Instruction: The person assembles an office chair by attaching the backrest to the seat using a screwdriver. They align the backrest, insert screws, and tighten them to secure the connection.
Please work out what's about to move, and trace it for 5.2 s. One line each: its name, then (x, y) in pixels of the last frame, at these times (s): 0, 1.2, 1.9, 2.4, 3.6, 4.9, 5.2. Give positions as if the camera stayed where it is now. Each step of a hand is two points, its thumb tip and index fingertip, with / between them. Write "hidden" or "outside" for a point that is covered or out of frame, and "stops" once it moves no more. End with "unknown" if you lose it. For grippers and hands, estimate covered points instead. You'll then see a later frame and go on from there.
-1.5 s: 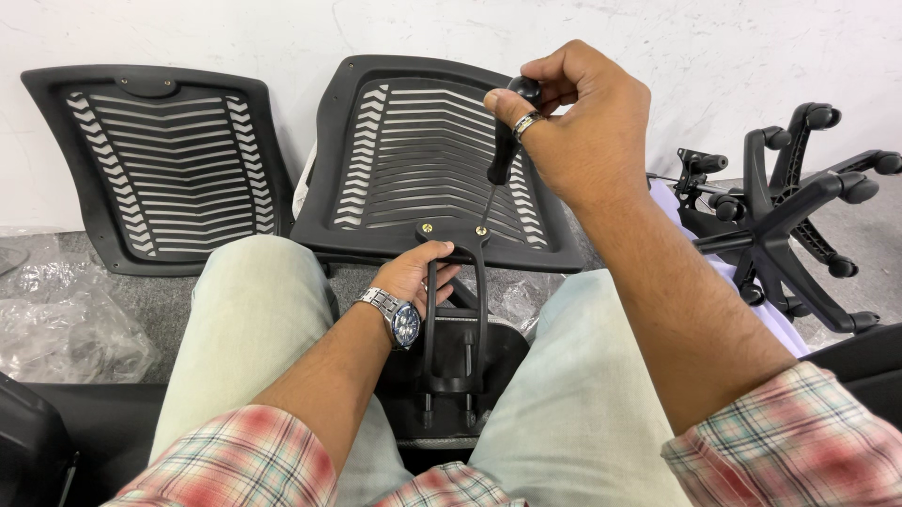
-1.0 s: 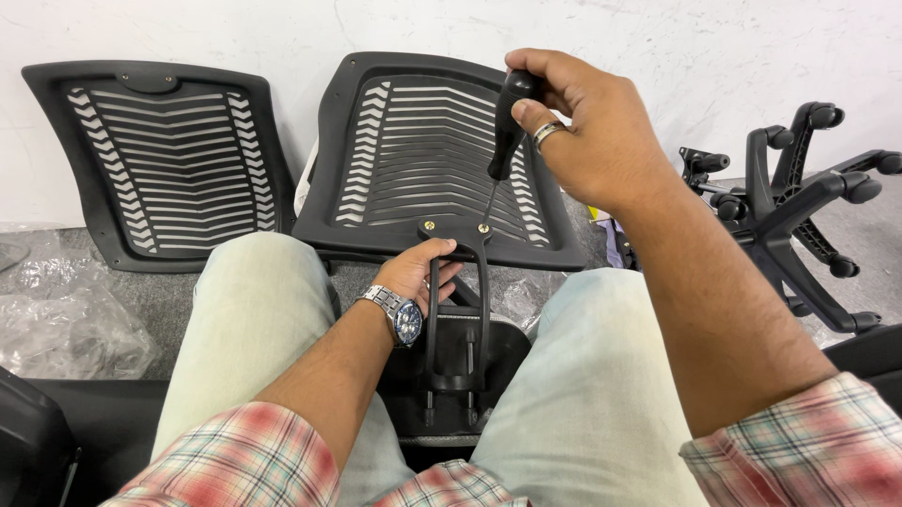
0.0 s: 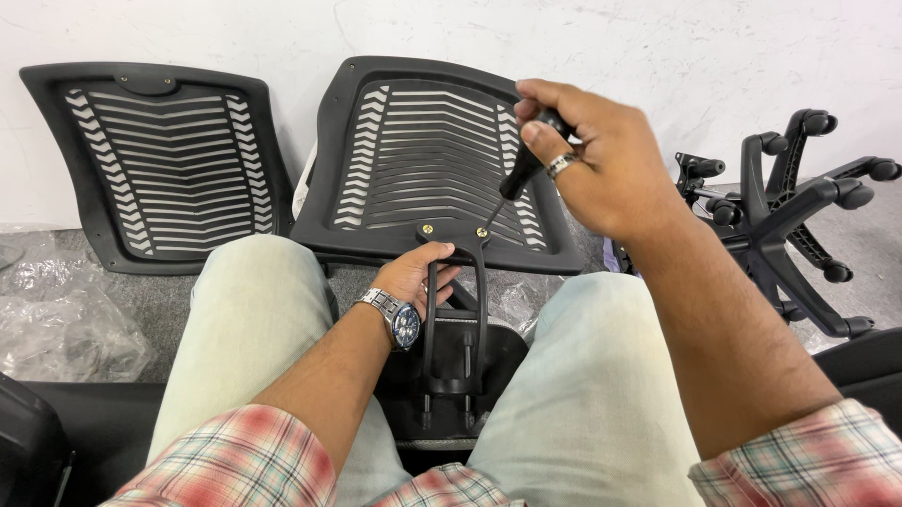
black-handled screwdriver: (523, 169) (518, 177) (521, 177) (524, 177) (521, 168) (504, 183) (509, 184)
left hand: (449, 246)/(452, 250) (449, 246)/(452, 250) (448, 247)/(452, 251) (449, 247)/(452, 252) (443, 243)/(450, 251) (458, 302)/(464, 282) (459, 303)/(467, 283)
right hand: (531, 128)/(520, 91) (528, 154)/(533, 98) (516, 146)/(560, 132) (545, 144)/(552, 99) (547, 131)/(551, 86) (517, 158)/(515, 119) (508, 154)/(533, 137)

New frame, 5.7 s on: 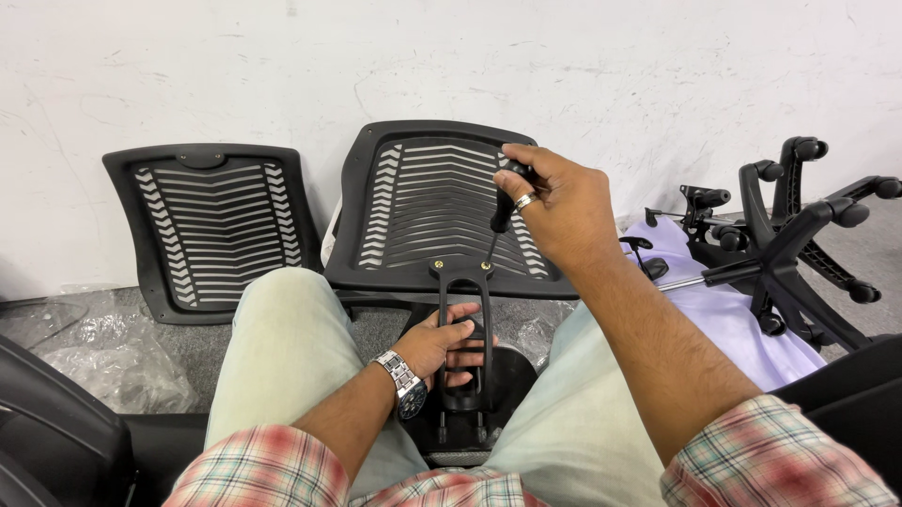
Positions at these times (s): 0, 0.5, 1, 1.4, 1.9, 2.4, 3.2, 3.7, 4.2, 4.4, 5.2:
right hand: (503, 183)/(509, 156) (500, 183)/(516, 165) (497, 188)/(504, 164) (499, 193)/(496, 152) (498, 184)/(516, 165) (514, 183)/(508, 145) (495, 177)/(516, 158) (501, 194)/(501, 159) (491, 181)/(518, 167) (493, 191)/(499, 163) (496, 178)/(526, 169)

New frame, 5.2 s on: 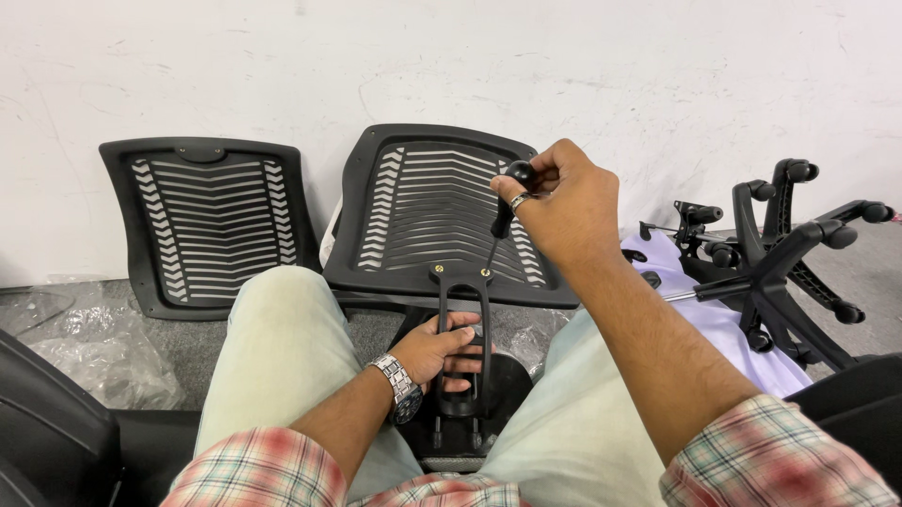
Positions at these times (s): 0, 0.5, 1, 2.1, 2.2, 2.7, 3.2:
right hand: (499, 186)/(529, 179) (517, 201)/(513, 166) (503, 193)/(537, 190) (504, 183)/(514, 159) (512, 180)/(516, 152) (516, 193)/(513, 165) (518, 195)/(514, 168)

